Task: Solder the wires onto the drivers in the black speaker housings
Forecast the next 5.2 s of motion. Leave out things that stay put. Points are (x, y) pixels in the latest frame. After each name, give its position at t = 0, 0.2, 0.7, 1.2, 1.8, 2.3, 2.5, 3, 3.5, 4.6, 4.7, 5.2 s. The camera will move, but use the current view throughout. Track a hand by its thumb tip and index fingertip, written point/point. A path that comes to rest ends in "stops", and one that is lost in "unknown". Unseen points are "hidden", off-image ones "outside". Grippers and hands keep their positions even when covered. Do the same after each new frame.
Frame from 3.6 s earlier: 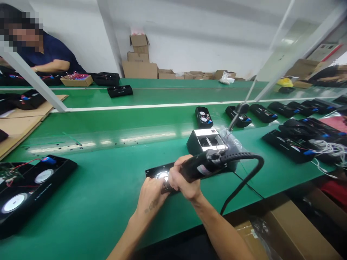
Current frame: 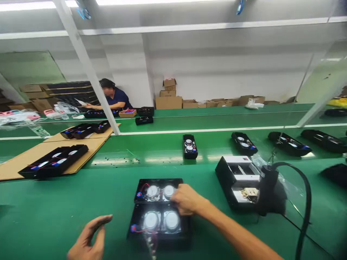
black hanging electric screwdriver: (267, 191) (267, 191) (267, 191) (267, 191) (267, 191) (267, 191) (267, 191) (267, 191) (267, 191) (267, 191) (267, 191) (274, 195)
black speaker housing: (159, 191) (185, 195) (188, 194) (191, 186) (194, 182) (189, 178) (188, 177) (188, 176) (188, 178) (192, 182) (192, 183) (194, 184)
left hand: (103, 224)/(104, 219) (153, 210)/(157, 207) (168, 212)/(169, 198) (171, 200)/(176, 185) (183, 198)/(182, 189) (182, 182)/(179, 177) (182, 181)/(178, 177) (181, 180)/(178, 175) (182, 181)/(179, 177) (180, 194)/(185, 184) (179, 195)/(185, 187) (181, 192)/(187, 193)
right hand: (183, 208)/(179, 208) (211, 207)/(208, 210) (187, 192)/(182, 191) (193, 191)/(189, 195) (193, 192)/(183, 188) (189, 182)/(183, 175) (189, 182)/(184, 176) (187, 180)/(183, 176) (187, 181)/(184, 176) (192, 195)/(186, 188) (195, 194)/(190, 189) (257, 186)/(265, 188)

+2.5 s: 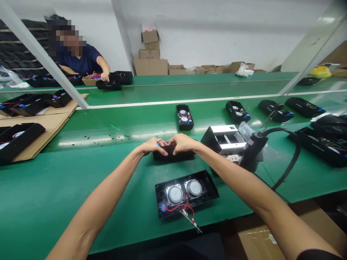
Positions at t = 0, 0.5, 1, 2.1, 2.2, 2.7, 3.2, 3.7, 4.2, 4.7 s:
black hanging electric screwdriver: (252, 151) (252, 151) (252, 151) (252, 151) (252, 151) (255, 160) (285, 153) (256, 148) (227, 144) (228, 142)
black speaker housing: (173, 151) (173, 150) (173, 151) (176, 155) stops
left hand: (167, 155)/(163, 151) (166, 154)/(163, 149) (167, 156)/(164, 151) (166, 167)/(171, 157) (165, 168)/(171, 160) (167, 165)/(173, 165) stops
right hand: (175, 155)/(169, 150) (172, 153)/(168, 150) (172, 155)/(169, 150) (178, 167)/(172, 161) (180, 167)/(176, 162) (240, 153)/(247, 154) (256, 144)/(264, 147) (228, 144)/(234, 140) (208, 140)/(213, 138) (208, 140)/(212, 138)

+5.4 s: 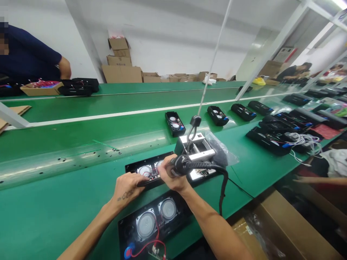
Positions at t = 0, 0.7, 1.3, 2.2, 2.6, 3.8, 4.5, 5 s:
black hanging electric screwdriver: (177, 167) (232, 155) (169, 163) (160, 162) (154, 167) (227, 159) stops
black speaker housing: (152, 170) (154, 174) (146, 175) (142, 174) (141, 174) (146, 129) (137, 134) (137, 134)
black speaker housing: (155, 220) (155, 220) (155, 220) (155, 220) (155, 220) (155, 220) (156, 202) (151, 185)
left hand: (142, 184)/(147, 182) (140, 185)/(146, 179) (142, 184)/(149, 178) (144, 183)/(148, 180) (145, 182)/(144, 183) (143, 139)/(145, 132) (139, 224)/(135, 217) (137, 204)/(133, 198)
right hand: (158, 169)/(163, 167) (214, 151)/(218, 150) (146, 166)/(154, 159) (138, 167)/(145, 161) (133, 172)/(139, 169) (209, 203)/(211, 195) (164, 233)/(146, 230) (147, 202)/(136, 197)

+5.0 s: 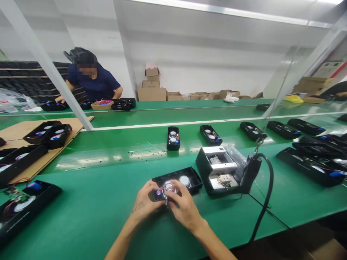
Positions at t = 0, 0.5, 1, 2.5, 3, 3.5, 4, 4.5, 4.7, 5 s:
black hanging electric screwdriver: (249, 173) (249, 173) (249, 173) (249, 173) (249, 173) (254, 178) (284, 179) (257, 182) (240, 184) (231, 182)
black speaker housing: (176, 185) (169, 191) (170, 190) (169, 180) (171, 192) (169, 193) (176, 189) stops
left hand: (163, 200)/(160, 194) (156, 207)/(156, 192) (157, 208)/(167, 196) (161, 190)/(161, 181) (161, 206)/(167, 205) (162, 206)/(165, 205) (169, 202)/(173, 201) (173, 201)/(176, 202) stops
right hand: (172, 200)/(164, 191) (179, 185)/(169, 183) (176, 198)/(171, 206) (166, 189)/(166, 185) (188, 204)/(181, 199) (244, 174)/(254, 171) (257, 168)/(264, 167) (235, 176)/(238, 171) (217, 181)/(222, 178) (210, 178)/(214, 175)

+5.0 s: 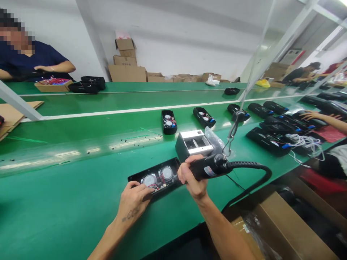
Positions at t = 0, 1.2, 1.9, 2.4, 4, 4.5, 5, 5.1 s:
black hanging electric screwdriver: (204, 168) (198, 177) (233, 153) (190, 180) (219, 173) hidden hidden hidden
black speaker housing: (156, 179) (155, 179) (155, 178) (157, 180) (129, 130) stops
left hand: (149, 191)/(154, 191) (150, 191)/(154, 191) (148, 192)/(152, 190) (148, 196)/(151, 189) (134, 136)/(135, 136) (67, 173)/(68, 167) outside outside
right hand: (183, 166)/(188, 163) (173, 176)/(181, 175) (214, 146)/(221, 148) (164, 181)/(170, 175) (209, 172)/(212, 165) unknown

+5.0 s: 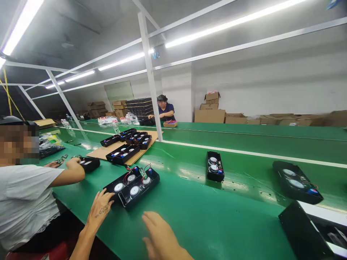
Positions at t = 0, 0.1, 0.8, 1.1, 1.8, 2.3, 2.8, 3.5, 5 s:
black speaker housing: (139, 186) (139, 188) (179, 208) (219, 218) (228, 217) (240, 217) (241, 218) (241, 218) (237, 203)
black speaker housing: (122, 183) (121, 185) (139, 210) (189, 249) outside stops
left hand: (110, 203)/(115, 197) (110, 203)/(114, 196) (153, 235)/(157, 224) outside (195, 203)/(197, 186) (219, 222)/(218, 201) (219, 222)/(228, 204) (218, 223)/(228, 214) (226, 208)/(228, 198)
right hand: (143, 248)/(140, 220) (128, 224)/(129, 201) (205, 240)/(195, 226) (256, 229)/(247, 233) (218, 223)/(212, 217) (232, 214)/(226, 211) (238, 220)/(235, 222) (241, 231)/(236, 230) (232, 211)/(230, 204)

